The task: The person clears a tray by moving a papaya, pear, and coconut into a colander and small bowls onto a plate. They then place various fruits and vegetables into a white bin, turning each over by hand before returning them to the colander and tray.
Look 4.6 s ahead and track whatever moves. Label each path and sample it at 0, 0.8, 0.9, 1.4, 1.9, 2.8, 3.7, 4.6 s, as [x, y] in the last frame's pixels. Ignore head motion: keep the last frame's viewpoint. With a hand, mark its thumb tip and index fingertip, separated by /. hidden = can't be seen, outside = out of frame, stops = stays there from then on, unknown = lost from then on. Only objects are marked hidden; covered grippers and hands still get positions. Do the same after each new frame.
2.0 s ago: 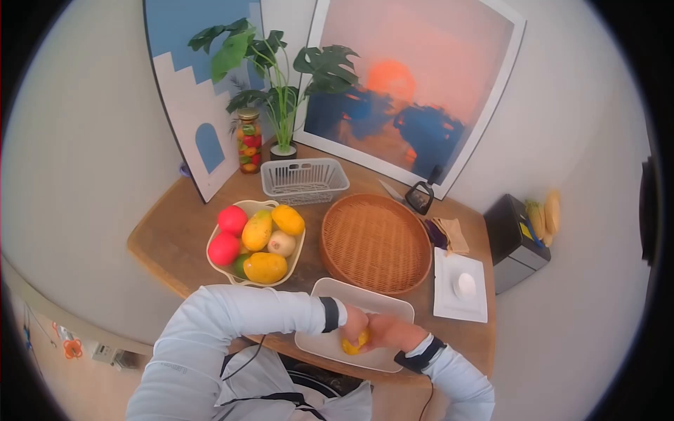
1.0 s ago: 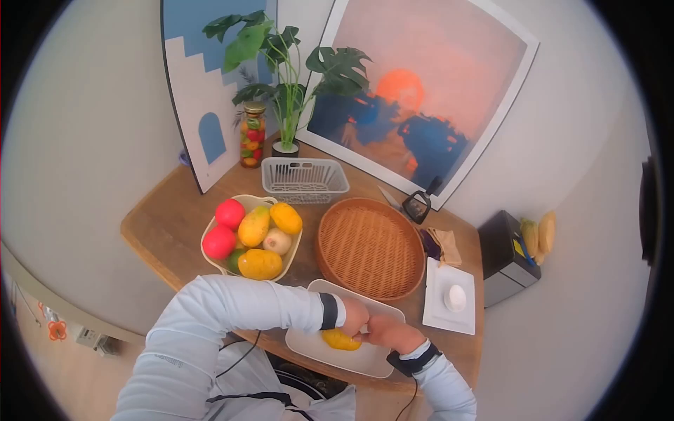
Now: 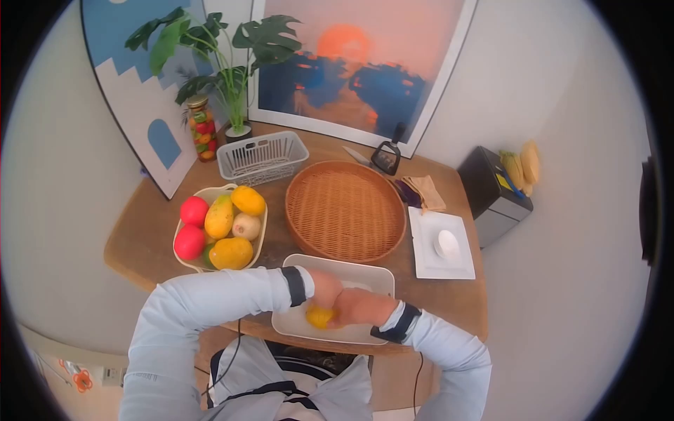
yellow papaya: [321, 315] [342, 292] [342, 294] [341, 303] [342, 305] [343, 299] [345, 301] [349, 293]
left hand: [328, 310]/[329, 303] [341, 306]/[334, 293] [340, 300]/[337, 288] [341, 304]/[339, 295] [335, 310]/[334, 296] [336, 309]/[336, 298] [336, 316]/[339, 296] [348, 315]/[348, 298]
right hand: [331, 327]/[333, 311] [339, 310]/[342, 295] [340, 304]/[344, 286] [343, 311]/[343, 293] [345, 317]/[349, 302] [338, 309]/[341, 288] [342, 315]/[341, 295] [353, 313]/[348, 286]

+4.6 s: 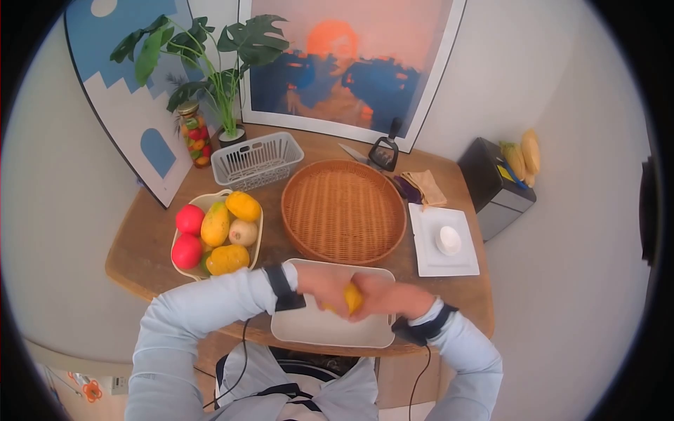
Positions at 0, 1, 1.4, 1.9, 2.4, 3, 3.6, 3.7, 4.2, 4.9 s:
yellow papaya: [348, 298] [350, 203] [348, 206] [346, 211] [351, 204] [354, 202] [348, 210] [351, 209] [350, 206] [356, 206]
left hand: [347, 321]/[348, 302] [347, 188]/[350, 192] [342, 185]/[348, 195] [346, 190]/[347, 191] [345, 183]/[352, 193] [349, 186]/[352, 191] [348, 189]/[351, 194] [352, 189]/[353, 194] [342, 185]/[348, 194] [344, 185]/[352, 195]
right hand: [352, 318]/[347, 290] [352, 192]/[359, 186] [353, 189]/[352, 189] [352, 193]/[356, 189] [353, 195]/[360, 188] [357, 195]/[365, 188] [356, 196]/[355, 193] [355, 199]/[357, 195] [351, 201]/[360, 188] [360, 197]/[365, 190]

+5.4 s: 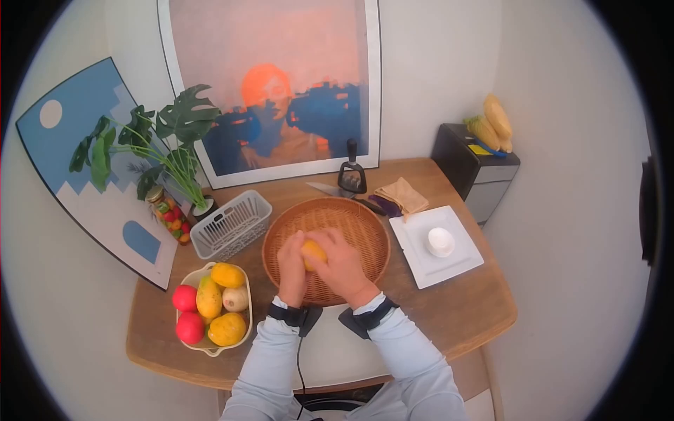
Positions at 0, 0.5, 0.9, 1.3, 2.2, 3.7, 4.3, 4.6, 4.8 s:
left hand: [303, 236]/[310, 236] [316, 234]/[318, 235] [317, 235]/[319, 231] [313, 234]/[316, 235] [310, 237]/[317, 236] [308, 234]/[314, 238] [300, 231]/[300, 233] [308, 235]/[314, 241] [299, 234]/[311, 242]
right hand: [312, 248]/[314, 234] [323, 239]/[324, 233] [330, 235]/[329, 231] [322, 240]/[325, 233] [319, 243]/[324, 230] [321, 244]/[324, 231] [306, 251]/[313, 233] [326, 237]/[326, 233] [303, 244]/[308, 234]

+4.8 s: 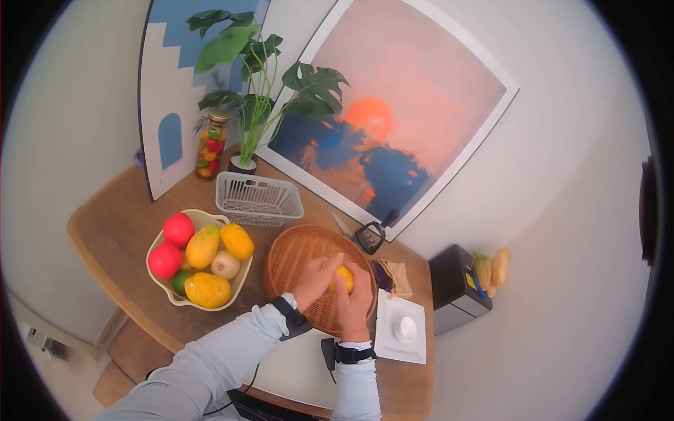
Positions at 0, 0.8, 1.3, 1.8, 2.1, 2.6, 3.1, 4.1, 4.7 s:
left hand: [341, 259]/[341, 271] [345, 263]/[340, 264] [351, 266]/[347, 266] [340, 258]/[343, 260] [325, 254]/[335, 256] [353, 270]/[354, 263] [356, 270]/[352, 263] [345, 261]/[341, 256] [344, 262]/[350, 269]
right hand: [349, 271]/[351, 265] [347, 272]/[351, 265] [352, 273]/[352, 268] [346, 276]/[352, 266] [345, 274]/[352, 261] [356, 275]/[357, 266] [351, 278]/[356, 269] [345, 274]/[347, 269] [353, 275]/[365, 263]

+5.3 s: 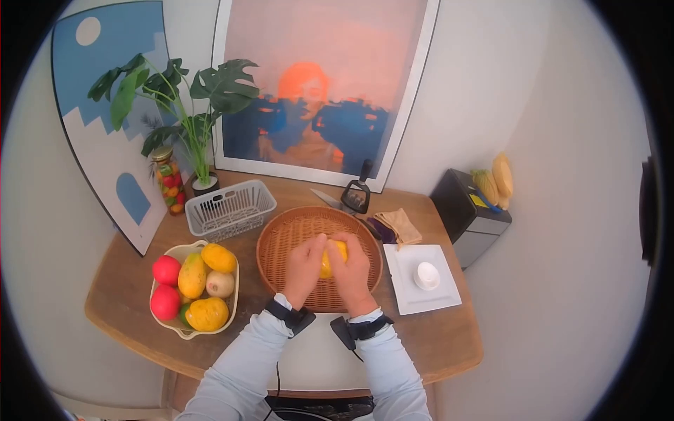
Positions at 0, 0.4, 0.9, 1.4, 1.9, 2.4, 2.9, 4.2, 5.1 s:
yellow papaya: [332, 258] [327, 253] [326, 257] [323, 246] [326, 253] [332, 258] [335, 260] [330, 259] [327, 259]
left hand: [321, 238]/[327, 247] [319, 236]/[324, 242] [325, 237]/[326, 242] [311, 233]/[317, 232] [312, 234]/[322, 233] [328, 241]/[333, 243] [325, 237]/[340, 245] [320, 234]/[334, 240] [326, 238]/[331, 242]

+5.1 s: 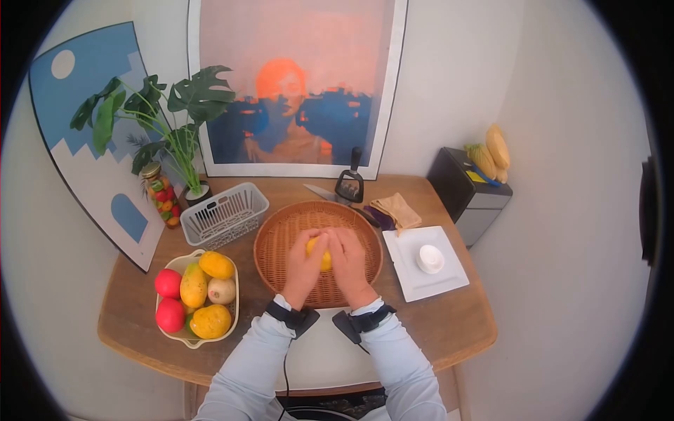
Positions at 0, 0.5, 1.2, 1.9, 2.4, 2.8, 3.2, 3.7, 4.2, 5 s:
left hand: [317, 233]/[323, 236] [326, 236]/[329, 242] [310, 232]/[320, 234] [309, 231]/[319, 240] [317, 234]/[321, 234] [300, 231]/[312, 235] [306, 234]/[314, 241] [323, 239]/[318, 233] [325, 229]/[323, 239] [323, 244]/[326, 248]
right hand: [324, 242]/[325, 234] [332, 239]/[332, 238] [319, 245]/[323, 234] [320, 245]/[324, 232] [327, 238]/[327, 234] [315, 249]/[318, 235] [318, 246]/[322, 238] [329, 236]/[324, 234] [337, 236]/[324, 247] [335, 250]/[329, 253]

